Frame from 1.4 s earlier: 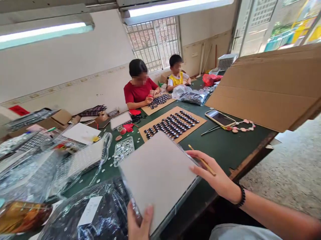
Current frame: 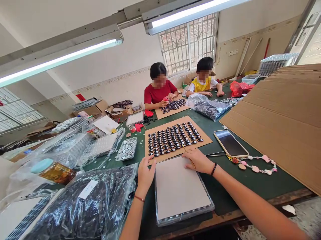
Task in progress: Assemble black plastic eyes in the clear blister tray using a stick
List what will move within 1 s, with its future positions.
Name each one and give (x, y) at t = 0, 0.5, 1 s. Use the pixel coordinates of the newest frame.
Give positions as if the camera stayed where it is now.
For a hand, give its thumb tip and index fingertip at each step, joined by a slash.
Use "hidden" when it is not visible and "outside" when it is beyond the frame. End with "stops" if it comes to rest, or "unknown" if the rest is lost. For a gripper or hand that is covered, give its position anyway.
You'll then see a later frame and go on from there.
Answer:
clear blister tray of silver discs: (182, 189) (183, 190) (189, 185)
left hand: (155, 161)/(154, 158) (165, 165)/(166, 161) (166, 165)/(166, 158)
right hand: (186, 167)/(183, 159) (184, 169)/(182, 156) (186, 158)/(183, 155)

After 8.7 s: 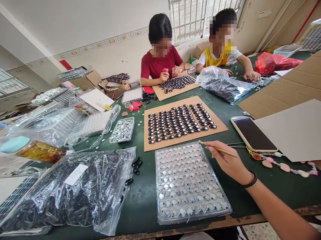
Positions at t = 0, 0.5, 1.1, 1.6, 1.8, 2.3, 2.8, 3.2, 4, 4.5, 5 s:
wooden stick with yellow tip: (218, 149) (207, 143) (196, 156) (207, 153) (208, 155) (200, 156) (198, 159) (202, 140) stops
handful of black plastic eye shells: (136, 165) (136, 165) (136, 165) hidden hidden hidden (139, 165) (141, 166) (131, 184) (147, 167) (150, 168)
black oval plastic eye: hidden hidden hidden hidden hidden hidden hidden hidden (131, 167) (146, 147) (148, 150)
small silver disc: hidden (183, 147) (171, 158) (147, 145) hidden hidden hidden hidden hidden hidden hidden
right hand: (211, 149)/(204, 144) (197, 145)/(194, 147) (186, 158)/(182, 160) (197, 153)/(192, 154) (197, 154)/(192, 155) (191, 158)/(187, 159) (188, 161)/(186, 164) (199, 138)/(196, 142) (199, 140)/(198, 143) stops

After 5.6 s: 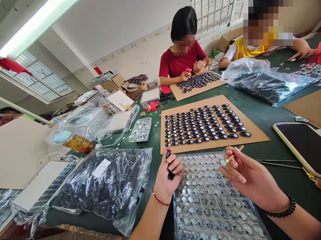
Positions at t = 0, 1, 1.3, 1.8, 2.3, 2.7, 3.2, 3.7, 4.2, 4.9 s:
wooden stick with yellow tip: (234, 153) (227, 176) (226, 177) (227, 182) (221, 165) (215, 159) (212, 160) (213, 158) (205, 107) (181, 105)
handful of black plastic eye shells: (171, 174) hidden hidden (189, 172) (192, 175) (194, 178) (182, 174) (173, 171) (165, 168) (160, 167)
black oval plastic eye: (168, 154) (194, 164) (195, 167) (196, 168) (196, 169) (201, 174) (200, 174) (204, 170) hidden hidden
small silver disc: (223, 162) (199, 165) (198, 167) (199, 167) hidden hidden hidden hidden hidden hidden
left hand: (166, 150)/(171, 151) (201, 170)/(200, 162) (202, 171)/(202, 163) (201, 171)/(203, 163) (201, 171)/(205, 167) (210, 175)/(211, 166) (206, 175)/(209, 169) (199, 171)/(201, 171) (166, 160)/(164, 155) (163, 152)/(165, 152)
right hand: (233, 150)/(231, 154) (216, 174)/(211, 176) (214, 175)/(210, 178) (212, 178)/(210, 182) (216, 157)/(219, 171) (205, 172)/(202, 164) (205, 173)/(200, 166) (205, 169)/(204, 165) (198, 114)/(198, 114) (182, 109)/(183, 110)

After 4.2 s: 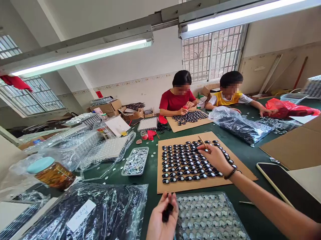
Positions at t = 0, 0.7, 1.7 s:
wooden stick with yellow tip: (204, 143) (179, 137) (272, 228)
handful of black plastic eye shells: (167, 212) (164, 210) (160, 239)
left hand: (169, 201)/(166, 194) (167, 190)/(169, 190) (171, 201)/(169, 200)
right hand: (198, 150)/(198, 149) (181, 141)/(182, 142) (275, 235)/(268, 235)

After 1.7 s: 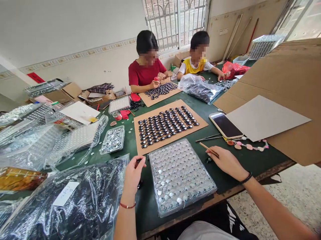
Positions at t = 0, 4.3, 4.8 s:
wooden stick with yellow tip: (209, 149) (221, 159) (221, 159)
handful of black plastic eye shells: (139, 183) hidden (145, 175)

